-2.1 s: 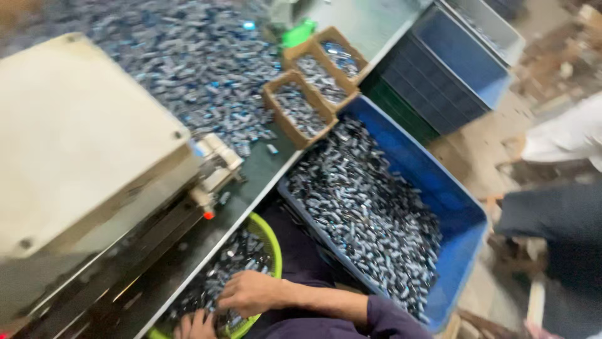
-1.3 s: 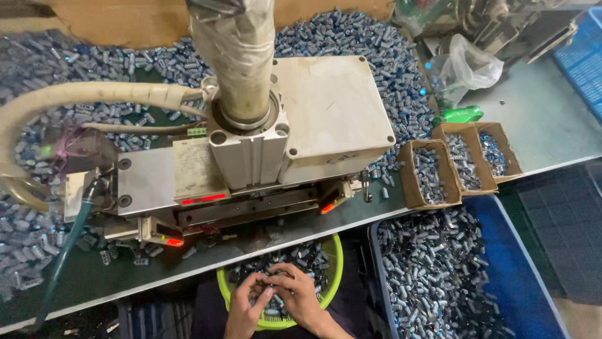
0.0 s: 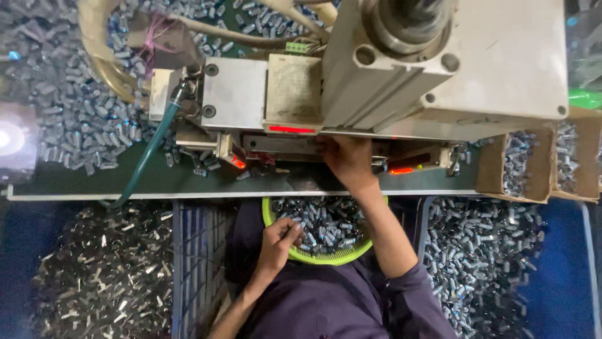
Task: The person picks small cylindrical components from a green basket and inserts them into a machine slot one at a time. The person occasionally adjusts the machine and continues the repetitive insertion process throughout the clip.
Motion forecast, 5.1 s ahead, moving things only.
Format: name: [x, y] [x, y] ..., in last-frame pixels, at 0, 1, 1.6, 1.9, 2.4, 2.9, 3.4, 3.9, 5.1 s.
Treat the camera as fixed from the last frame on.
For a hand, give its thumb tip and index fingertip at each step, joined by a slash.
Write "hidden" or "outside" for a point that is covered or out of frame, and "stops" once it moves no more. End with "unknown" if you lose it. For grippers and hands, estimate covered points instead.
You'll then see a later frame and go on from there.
small grey-blue cylindrical component: hidden [322, 224] [334, 215] hidden hidden hidden hidden hidden hidden
left hand: [299, 226]/[301, 234] [314, 229]/[311, 228] [212, 266]/[244, 277] [214, 219]/[261, 221] [293, 226]/[291, 222] [294, 221]/[291, 220] [312, 235]/[308, 223] [321, 234]/[317, 228] [300, 231]/[294, 227]
right hand: [333, 136]/[322, 133] [320, 229]/[328, 217] [332, 216]/[345, 210] [348, 159]/[352, 154] [340, 149]/[331, 143] [323, 222]/[331, 211] [325, 237]/[332, 227] [336, 230]/[342, 228] [342, 136]/[336, 137]

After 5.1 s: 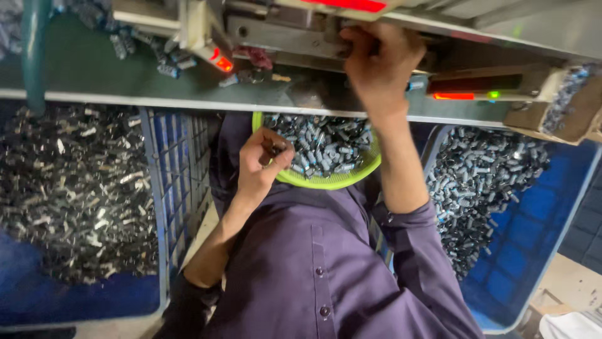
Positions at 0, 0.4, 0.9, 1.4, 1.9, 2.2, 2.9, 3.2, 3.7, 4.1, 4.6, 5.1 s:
small grey-blue cylindrical component: hidden hidden hidden hidden hidden hidden hidden [340, 157] [337, 142] hidden hidden hidden
left hand: [291, 153]/[283, 148] [289, 152]/[275, 132] [301, 159]/[306, 155] [147, 265]/[156, 261] [316, 165]/[311, 160] [328, 149]/[326, 141] [340, 156]/[351, 150] [327, 160]/[337, 158] [300, 156]/[301, 148] [290, 154]/[293, 158] [293, 154]/[292, 153] [308, 160]/[308, 149]
right hand: [365, 28]/[357, 28] [346, 119]/[348, 114] [320, 156]/[326, 146] [330, 150]/[330, 145] [359, 33]/[362, 34] [345, 51]/[339, 33] [353, 158]/[362, 150] [338, 162]/[347, 153] [331, 147]/[350, 139] [349, 40]/[343, 31] [338, 152]/[335, 139] [322, 157]/[332, 151]

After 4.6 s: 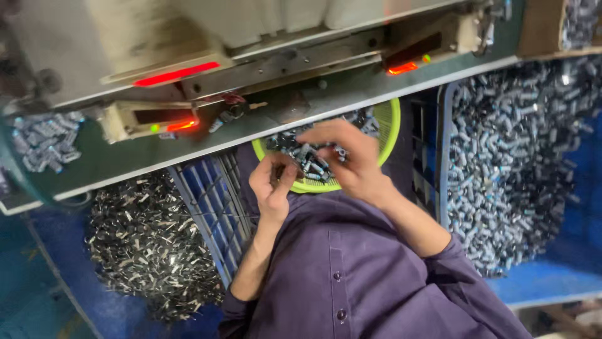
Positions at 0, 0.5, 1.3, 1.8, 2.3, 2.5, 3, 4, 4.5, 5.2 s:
small grey-blue cylindrical component: hidden hidden hidden hidden [321, 154] [319, 156] [321, 124] hidden hidden hidden
small grey-blue cylindrical component: hidden hidden hidden hidden hidden hidden hidden hidden [313, 167] [334, 126]
left hand: [292, 166]/[292, 164] [305, 167]/[301, 158] [299, 170]/[296, 160] [302, 153]/[305, 150] [311, 159]/[309, 150] [301, 168]/[309, 155] [290, 176]/[291, 170] [291, 190]/[298, 195] [308, 175]/[300, 160] [271, 189]/[278, 178]
right hand: [320, 154]/[312, 143] [320, 159]/[326, 150] [291, 52]/[281, 31] [311, 125]/[304, 117] [325, 155]/[333, 142] [322, 160]/[327, 149] [319, 130]/[342, 117] [320, 87]/[297, 69] [330, 169]/[326, 166] [329, 132]/[345, 118]

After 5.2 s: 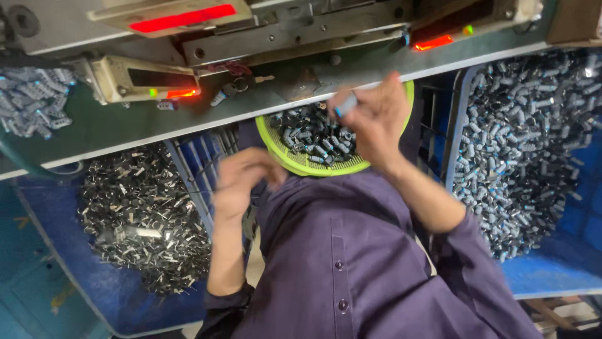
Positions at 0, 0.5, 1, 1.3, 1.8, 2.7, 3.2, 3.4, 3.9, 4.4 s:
small grey-blue cylindrical component: hidden hidden hidden [315, 149] [333, 138] hidden hidden hidden hidden hidden
small grey-blue cylindrical component: hidden hidden hidden hidden hidden hidden hidden [290, 147] [303, 142] [341, 96]
left hand: [274, 169]/[281, 158] [307, 133]/[299, 130] [302, 137]/[299, 137] [313, 148]/[309, 141] [321, 148]/[321, 139] [274, 155]/[294, 158] [263, 159]/[284, 158] [277, 155]/[277, 151] [291, 155]/[287, 148] [86, 228]/[82, 244]
right hand: [340, 112]/[357, 98] [310, 15]/[295, 15] [337, 119]/[333, 112] [318, 156]/[320, 133] [339, 136]/[337, 132] [326, 35]/[314, 19] [317, 91]/[305, 71] [293, 150]/[287, 134] [305, 143]/[314, 125] [342, 97]/[360, 84]

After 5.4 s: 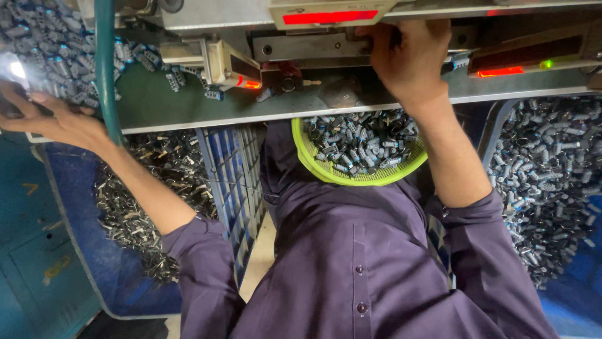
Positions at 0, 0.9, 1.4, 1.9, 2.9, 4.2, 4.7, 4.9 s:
smartphone with bright light: [14, 75] [26, 96] [32, 107] [17, 78] [12, 89] stops
small grey-blue cylindrical component: hidden hidden hidden hidden hidden hidden [351, 146] [365, 138]
left hand: [17, 84]/outside [43, 132]/[29, 124] [59, 114]/[36, 114] [27, 72]/outside [352, 151]/[349, 140] [330, 157]/[333, 164] [348, 151]/[340, 143] [356, 149]/[349, 141]
right hand: [388, 26]/[374, 23] [385, 167]/[384, 163] [363, 169]/[347, 150] [364, 170]/[360, 157] [362, 147]/[365, 144] [410, 79]/[396, 78] [364, 147]/[365, 144] [370, 138]/[380, 123]

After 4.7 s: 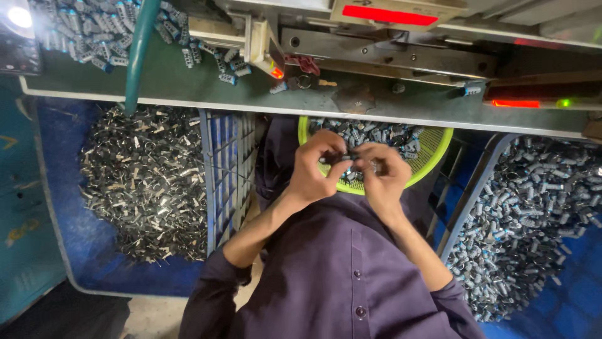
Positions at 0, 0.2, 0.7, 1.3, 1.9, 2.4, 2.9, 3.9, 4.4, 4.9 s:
small grey-blue cylindrical component: [352, 156] [367, 151] [378, 145] hidden hidden hidden hidden hidden hidden hidden
small grey-blue cylindrical component: hidden hidden hidden hidden hidden [362, 155] [388, 138] hidden hidden hidden
left hand: [349, 161]/[343, 151] [357, 160]/[352, 151] [279, 207]/[287, 192] [339, 154]/[343, 151] [344, 163]/[345, 155] [354, 162]/[351, 152] [342, 166]/[350, 165] [334, 155]/[338, 161] [342, 161]/[341, 151] [328, 168]/[329, 160]
right hand: [364, 159]/[365, 157] [372, 151]/[384, 138] [379, 142]/[392, 144] [422, 25]/[425, 21] [349, 161]/[354, 143] [369, 153]/[370, 147] [384, 143]/[406, 140] [350, 159]/[353, 136] [353, 160]/[369, 157] [398, 76]/[398, 60]

